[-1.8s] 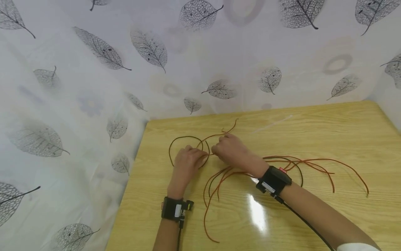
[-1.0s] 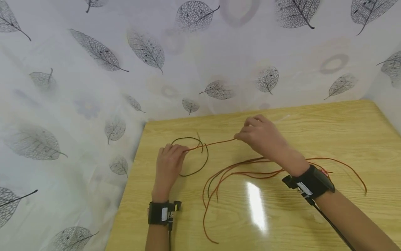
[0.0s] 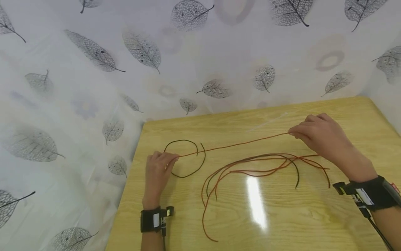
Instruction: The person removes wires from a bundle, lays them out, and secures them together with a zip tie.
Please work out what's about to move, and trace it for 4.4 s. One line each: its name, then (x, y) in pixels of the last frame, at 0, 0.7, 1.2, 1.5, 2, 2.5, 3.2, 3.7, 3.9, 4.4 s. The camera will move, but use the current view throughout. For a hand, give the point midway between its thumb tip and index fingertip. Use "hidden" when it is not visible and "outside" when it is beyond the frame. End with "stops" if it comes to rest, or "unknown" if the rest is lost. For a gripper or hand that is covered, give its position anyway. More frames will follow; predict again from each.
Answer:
red wire: (234, 145) (256, 158) (255, 158) (254, 158) (254, 158) hidden hidden hidden hidden hidden
black wire: (175, 176) (175, 176) (175, 176) (175, 176) (175, 176) (165, 164) (186, 157) (214, 146) (231, 145) (251, 149)
left hand: (178, 159) (199, 171) (198, 172) (199, 175) (195, 176) (191, 169) (194, 161) (183, 159) (185, 159) (187, 162)
right hand: (293, 135) (314, 152) (309, 158) (305, 159) (295, 156) (235, 156) (207, 158) (260, 138) (283, 137) (320, 139)

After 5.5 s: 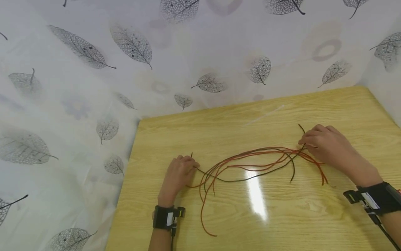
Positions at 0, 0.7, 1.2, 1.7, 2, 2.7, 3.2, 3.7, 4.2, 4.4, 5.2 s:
white zip tie: (265, 114) (265, 114) (265, 115) (265, 118) (263, 123) (300, 163) (301, 178) (299, 187) (299, 196) (304, 199) (278, 193)
left hand: (197, 168) (197, 166) (198, 166) (201, 166) (209, 164) (224, 167) (226, 168) (226, 167) (225, 167) (224, 168) (228, 165)
right hand: (303, 146) (284, 111) (287, 112) (290, 120) (287, 131) (302, 165) (304, 179) (319, 199) (323, 213) (324, 215) (286, 193)

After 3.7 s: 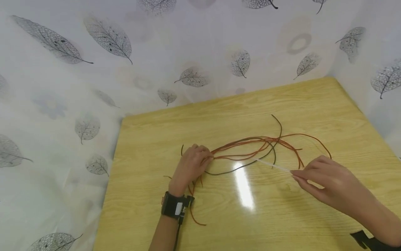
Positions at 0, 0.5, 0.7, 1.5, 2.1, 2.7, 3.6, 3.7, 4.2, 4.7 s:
white zip tie: (276, 167) (276, 175) (280, 177) (259, 175) (252, 173) (248, 173) (242, 168) (241, 168) (240, 167) (240, 164)
left hand: (212, 159) (211, 159) (210, 159) (213, 156) (230, 149) (226, 145) (228, 142) (229, 141) (231, 141) (232, 142)
right hand: (295, 179) (299, 191) (300, 192) (267, 177) (259, 178) (257, 178) (243, 167) (243, 167) (242, 165) (239, 157)

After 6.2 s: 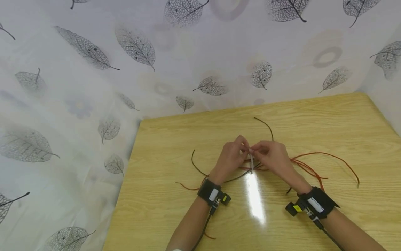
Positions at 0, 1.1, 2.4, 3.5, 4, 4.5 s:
black wire: (247, 172) (247, 172) (244, 167) (245, 163) stops
white zip tie: (252, 162) (251, 163) (249, 159) (249, 148) stops
left hand: (247, 150) (251, 153) (249, 154) (249, 159) stops
right hand: (251, 151) (251, 152) (250, 144) (251, 133) (251, 132) (249, 137)

